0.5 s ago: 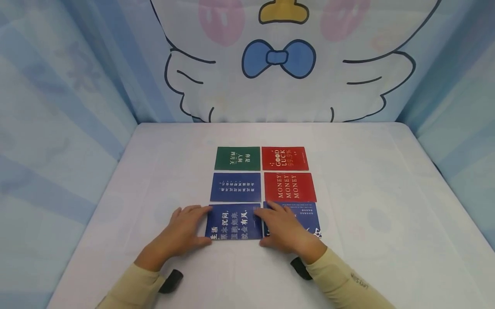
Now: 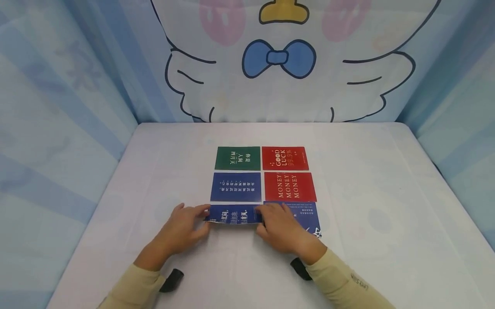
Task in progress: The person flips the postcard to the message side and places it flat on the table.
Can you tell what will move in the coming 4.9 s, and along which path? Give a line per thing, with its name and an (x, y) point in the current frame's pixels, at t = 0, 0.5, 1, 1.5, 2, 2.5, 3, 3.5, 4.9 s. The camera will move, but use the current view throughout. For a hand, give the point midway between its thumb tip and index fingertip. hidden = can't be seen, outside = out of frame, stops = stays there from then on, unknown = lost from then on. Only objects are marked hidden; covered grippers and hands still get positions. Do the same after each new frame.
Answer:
left hand: (210, 214) (203, 201) (208, 207) (210, 216) (211, 222) (212, 223) (213, 222) (216, 217) (221, 190)
right hand: (259, 216) (263, 201) (259, 207) (257, 215) (256, 219) (257, 220) (255, 220) (254, 217) (255, 190)

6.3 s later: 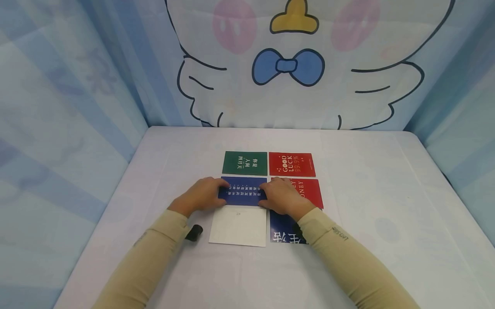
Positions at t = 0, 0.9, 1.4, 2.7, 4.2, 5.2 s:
blue postcard with small white text: (243, 191) (243, 189) (241, 179) (241, 190) (241, 194) (241, 194)
left hand: (229, 194) (230, 192) (224, 179) (225, 187) (226, 190) (228, 164)
right hand: (261, 196) (261, 195) (264, 183) (261, 187) (260, 193) (266, 166)

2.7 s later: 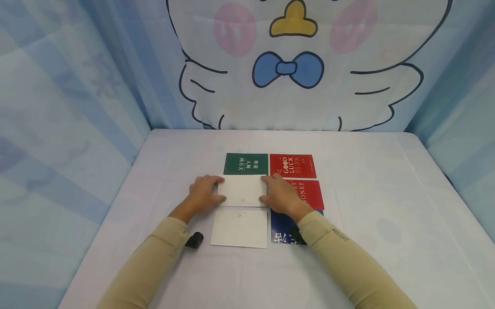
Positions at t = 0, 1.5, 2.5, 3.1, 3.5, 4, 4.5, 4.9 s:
left hand: (226, 188) (227, 191) (229, 165) (233, 167) (232, 163) (227, 158) (221, 149) (224, 154)
right hand: (262, 188) (261, 194) (266, 167) (262, 168) (261, 166) (264, 160) (269, 148) (266, 152)

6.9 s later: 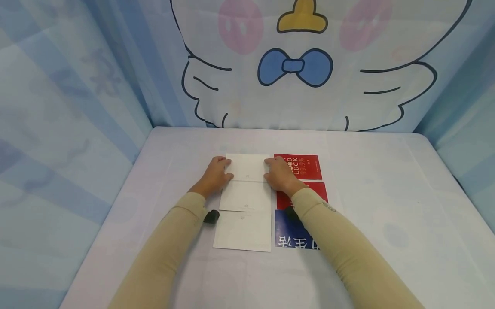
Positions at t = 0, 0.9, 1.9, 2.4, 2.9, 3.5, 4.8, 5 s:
right hand: (266, 169) (264, 168) (281, 167) (308, 167) (313, 170) (314, 173) (319, 168) (323, 162)

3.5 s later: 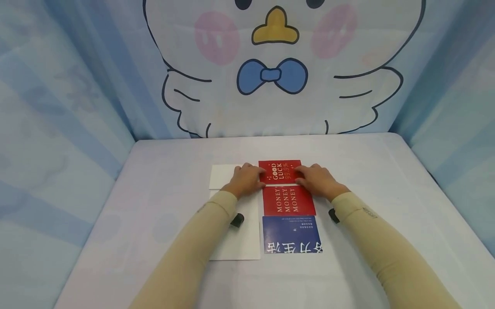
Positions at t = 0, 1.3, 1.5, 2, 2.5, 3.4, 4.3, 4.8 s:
left hand: (267, 178) (265, 167) (266, 163) (264, 155) (265, 165) (265, 173) (266, 174) (269, 175)
right hand: (297, 176) (302, 171) (305, 165) (312, 154) (306, 163) (302, 170) stops

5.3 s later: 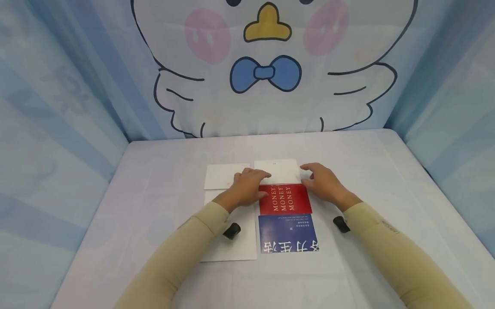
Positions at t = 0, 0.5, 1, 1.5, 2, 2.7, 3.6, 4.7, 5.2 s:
red MONEY postcard: (285, 199) (284, 199) (285, 199) (285, 199) (284, 200) (284, 199) (284, 187) (283, 191) (282, 196)
left hand: (270, 184) (270, 202) (270, 202) (269, 206) (269, 206) (268, 205) (262, 179) (264, 190) (263, 195)
right hand: (302, 173) (299, 197) (300, 201) (300, 203) (301, 203) (302, 204) (308, 179) (307, 188) (304, 193)

